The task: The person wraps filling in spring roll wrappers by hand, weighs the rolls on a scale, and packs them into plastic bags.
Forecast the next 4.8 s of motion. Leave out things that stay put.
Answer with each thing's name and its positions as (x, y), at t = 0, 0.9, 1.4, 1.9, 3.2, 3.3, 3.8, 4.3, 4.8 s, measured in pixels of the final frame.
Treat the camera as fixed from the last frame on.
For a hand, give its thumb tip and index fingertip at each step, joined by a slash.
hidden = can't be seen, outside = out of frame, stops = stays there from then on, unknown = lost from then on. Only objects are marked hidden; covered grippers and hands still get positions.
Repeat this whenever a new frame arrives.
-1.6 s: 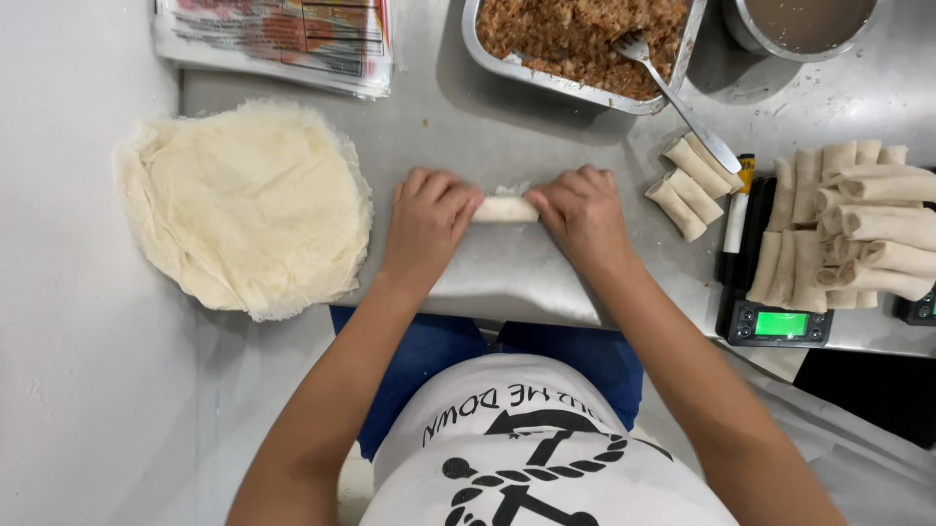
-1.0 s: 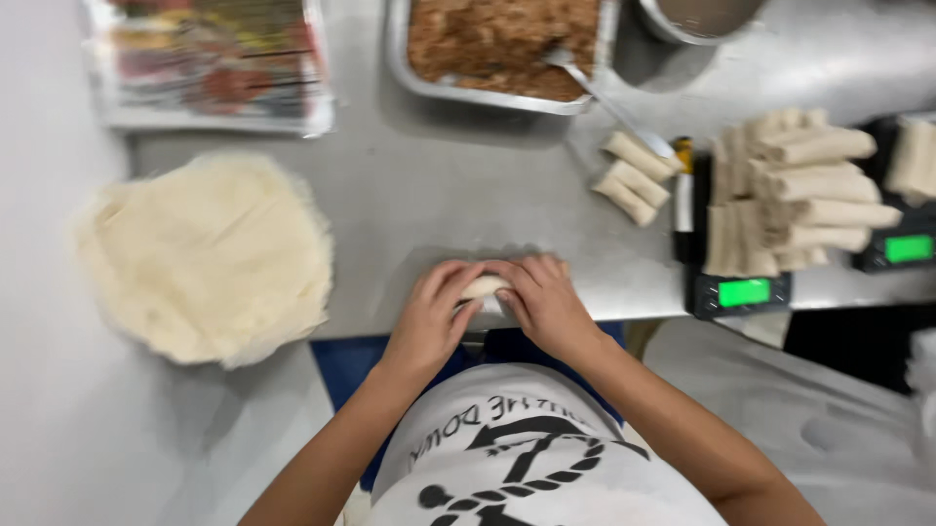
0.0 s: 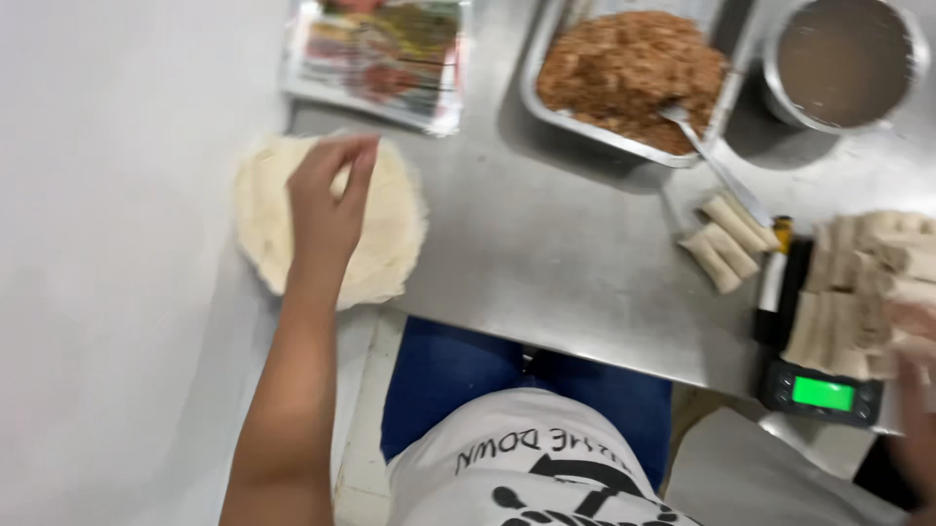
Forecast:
printed plastic bag: (377, 56) (522, 254) (528, 249) (509, 265) (390, 76) stops
spring roll wrapper, rolled with filling: hidden hidden hidden hidden (524, 233) (524, 237) (540, 244) stops
thin stack of round wrappers: hidden hidden hidden hidden (524, 233) (524, 237) (540, 244) stops
left hand: (374, 152)/(381, 144) (549, 302)/(556, 276) (567, 267)/(569, 257) (468, 191)/(476, 193) (516, 276)/(518, 259) (557, 321)/(557, 293) (575, 301)/(585, 295) (557, 293)/(575, 292) (553, 301)/(570, 299)
right hand: (840, 334)/(809, 308) (579, 315)/(571, 303) (570, 306)/(573, 307) (575, 287)/(563, 273) (590, 317)/(594, 280) (577, 325)/(594, 282) (576, 325)/(606, 274) (586, 325)/(600, 287) (582, 315)/(607, 275)

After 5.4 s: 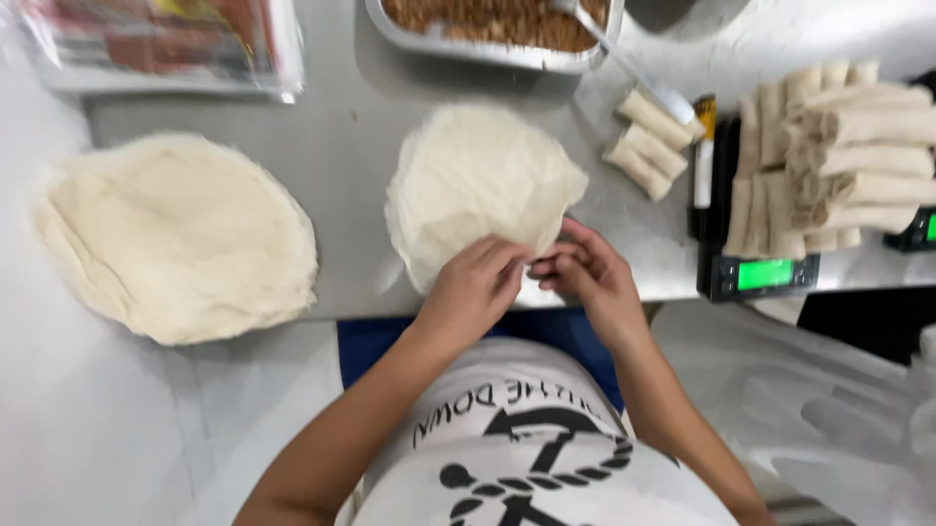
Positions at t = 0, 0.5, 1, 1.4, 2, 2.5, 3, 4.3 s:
spring roll wrapper, rolled with filling: (480, 193) (459, 195) (463, 210) (467, 203) (471, 197) (481, 198) (476, 201) (482, 239)
thin stack of round wrappers: (480, 193) (455, 193) (456, 205) (463, 197) (463, 189) (470, 190) (473, 203) (490, 239)
left hand: (522, 272)/(529, 254) (446, 239)/(452, 206) (512, 265)/(518, 259) (520, 251)/(529, 245) (507, 237)/(526, 222) (508, 236)/(527, 217) (524, 236)/(520, 205) (450, 192)/(437, 186)
right hand: (557, 258)/(557, 219) (558, 246)/(552, 214) (522, 280)/(538, 224) (533, 267)/(551, 223) (554, 250)/(572, 230) (566, 240)/(557, 209) (553, 237)/(552, 205) (541, 178)/(534, 183)

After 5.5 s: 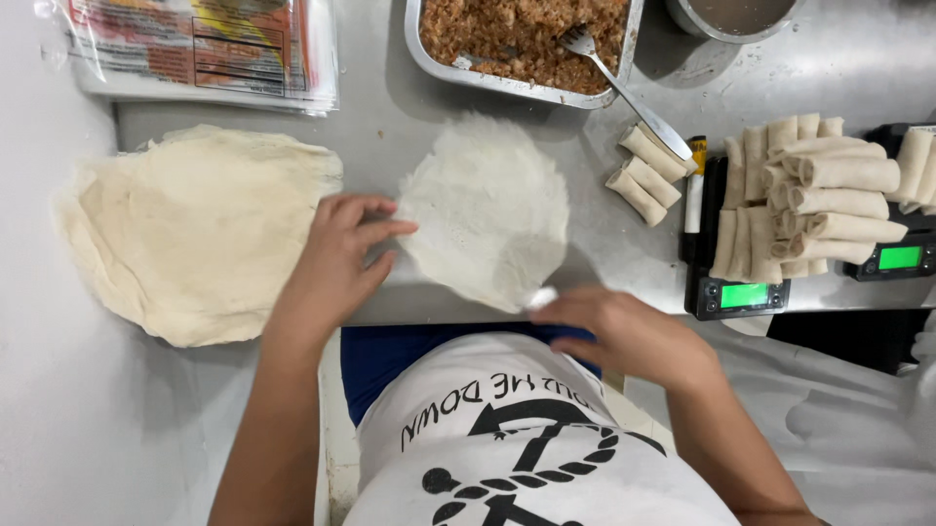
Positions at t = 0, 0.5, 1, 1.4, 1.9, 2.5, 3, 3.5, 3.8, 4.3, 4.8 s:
spring roll wrapper, rolled with filling: (486, 213) (470, 180) (470, 180) (471, 185) (464, 193) stops
metal fork: (626, 94) (621, 62) (561, 84) (507, 214) (511, 222) (515, 233) (647, 105) (545, 233) (573, 173) (550, 199) (510, 254)
left hand: (401, 258)/(424, 236) (407, 94)/(406, 51) (428, 50)/(407, 8) (434, 251)/(435, 217) (458, 279)/(457, 266) (450, 275)/(456, 271) (451, 277)/(459, 275) (452, 278)/(453, 274) (455, 284)/(461, 279) (462, 251)/(457, 207) (430, 266)/(427, 233)
right hand: (568, 332)/(544, 309) (648, 84)/(623, 53) (622, 87)/(588, 72) (560, 224)/(534, 212) (669, 160)/(642, 143) (560, 254)/(528, 236) (727, 123)/(681, 105) (595, 247)/(575, 236) (614, 221)/(597, 195) (585, 248)/(569, 218) (556, 290)/(535, 264)

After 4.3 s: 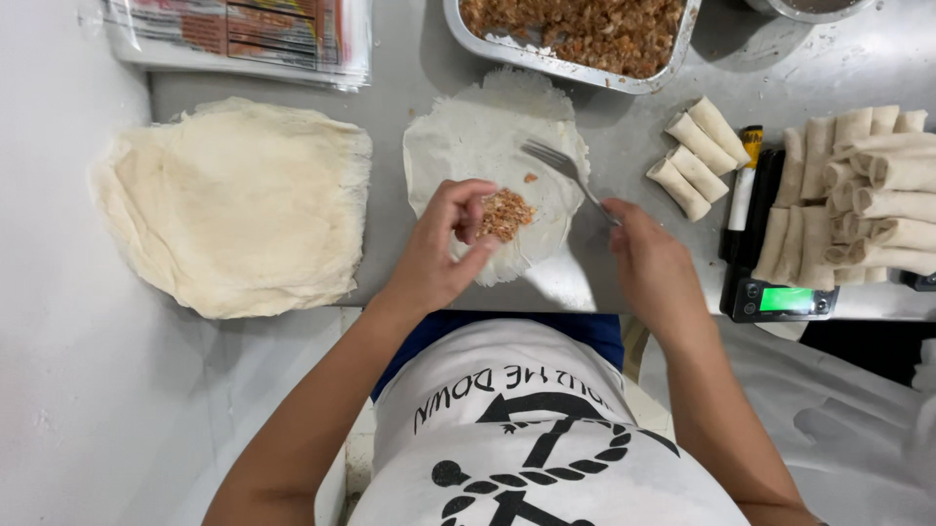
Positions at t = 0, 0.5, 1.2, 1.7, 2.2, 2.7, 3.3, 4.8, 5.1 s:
spring roll wrapper, rolled with filling: (497, 175) (496, 178) (496, 175) (494, 187) (492, 171) (487, 201) (515, 197) (506, 240) (502, 230)
metal fork: (585, 187) (539, 243) (543, 247) (670, 60) stops
left hand: (491, 238)/(488, 192) (456, 251)/(456, 217) (465, 247)/(464, 226) (482, 273)/(478, 266) (493, 221)/(492, 194) (480, 264)/(478, 246) (464, 249)/(480, 230) (508, 295)/(523, 282) (508, 284)/(514, 272)
right hand: (619, 241)/(604, 208) (586, 283)/(565, 254) (593, 285)/(571, 254) (709, 111)/(687, 72) (502, 230)/(491, 196) (509, 261)/(506, 246) (474, 240)/(467, 204) (518, 266)/(489, 184) (517, 276)/(503, 195)

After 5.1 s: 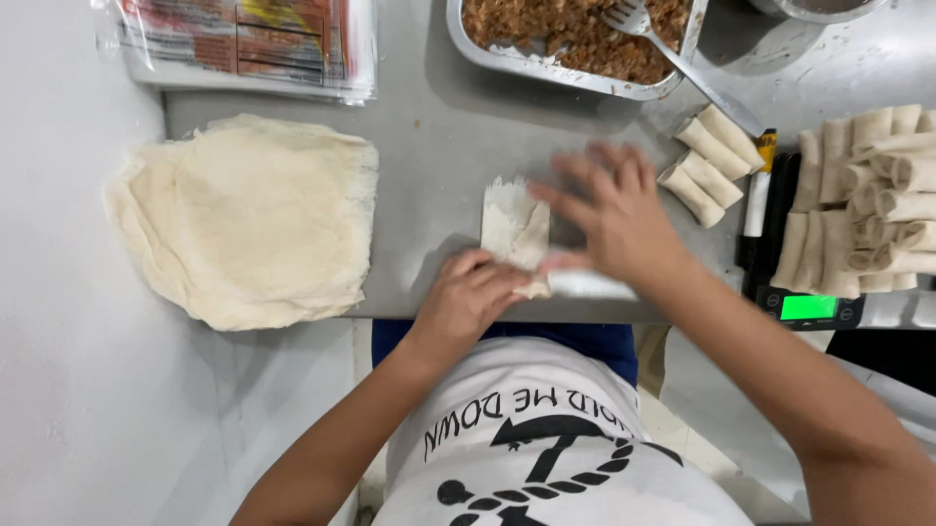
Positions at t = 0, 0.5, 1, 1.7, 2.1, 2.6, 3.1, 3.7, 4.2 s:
spring roll wrapper, rolled with filling: (515, 238) (521, 234) (518, 221) (525, 190) (704, 295) outside outside outside outside
thin stack of round wrappers: (246, 221) (246, 221) (246, 221) (246, 221) (246, 221) (246, 221) (246, 221) (246, 221) (273, 202)
spring roll: hidden hidden hidden hidden outside outside (798, 330) (713, 195) (703, 195)
left hand: (522, 292)/(528, 280) (516, 256)/(513, 244) (514, 236)/(503, 230) (513, 220)/(523, 191) (695, 296)/(711, 272) outside (782, 341)/(822, 343) (711, 217)/(714, 207) (362, 250)/(332, 212)
right hand: (531, 283)/(515, 203) (527, 267)/(524, 249) (527, 240)/(528, 224) (544, 212)/(540, 180) (713, 317)/(694, 274) outside outside (621, 356)/(613, 349) (554, 314)/(570, 316)

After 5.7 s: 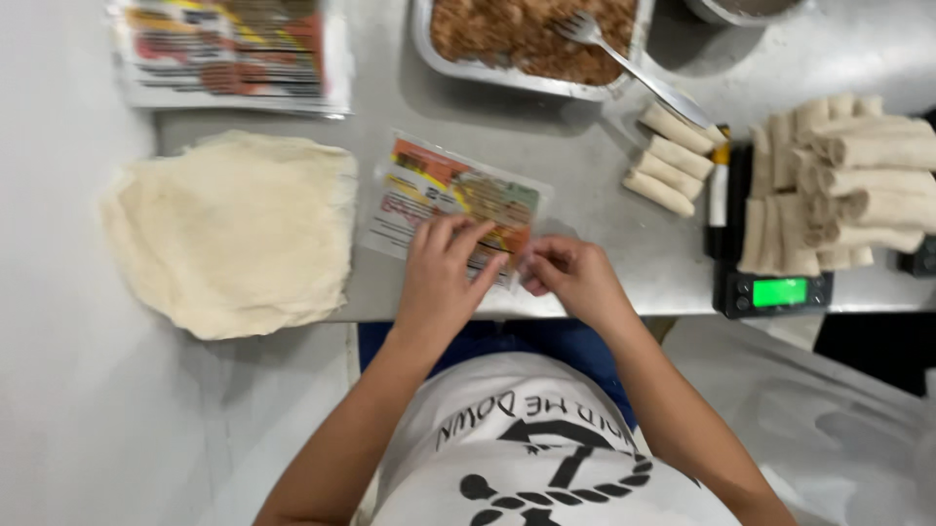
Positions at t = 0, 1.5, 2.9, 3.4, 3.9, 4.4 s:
printed plastic bag: (456, 207) (530, 198) (489, 222) stops
spring roll wrapper, rolled with filling: (885, 150) (885, 150) outside (870, 328) (844, 352) (852, 352)
spring roll: hidden (904, 232) outside (891, 300) (829, 334) (843, 334)
spring roll: hidden hidden hidden outside outside (925, 308)
left hand: (505, 259)/(492, 228) (602, 284)/(614, 280) (920, 238)/outside (894, 322)/outside (896, 245)/(909, 237) (917, 309)/(927, 295)
right hand: (527, 262)/(523, 248) (578, 275)/(568, 263) outside (863, 334)/(850, 288) (839, 322)/(826, 300) (846, 322)/(832, 282)

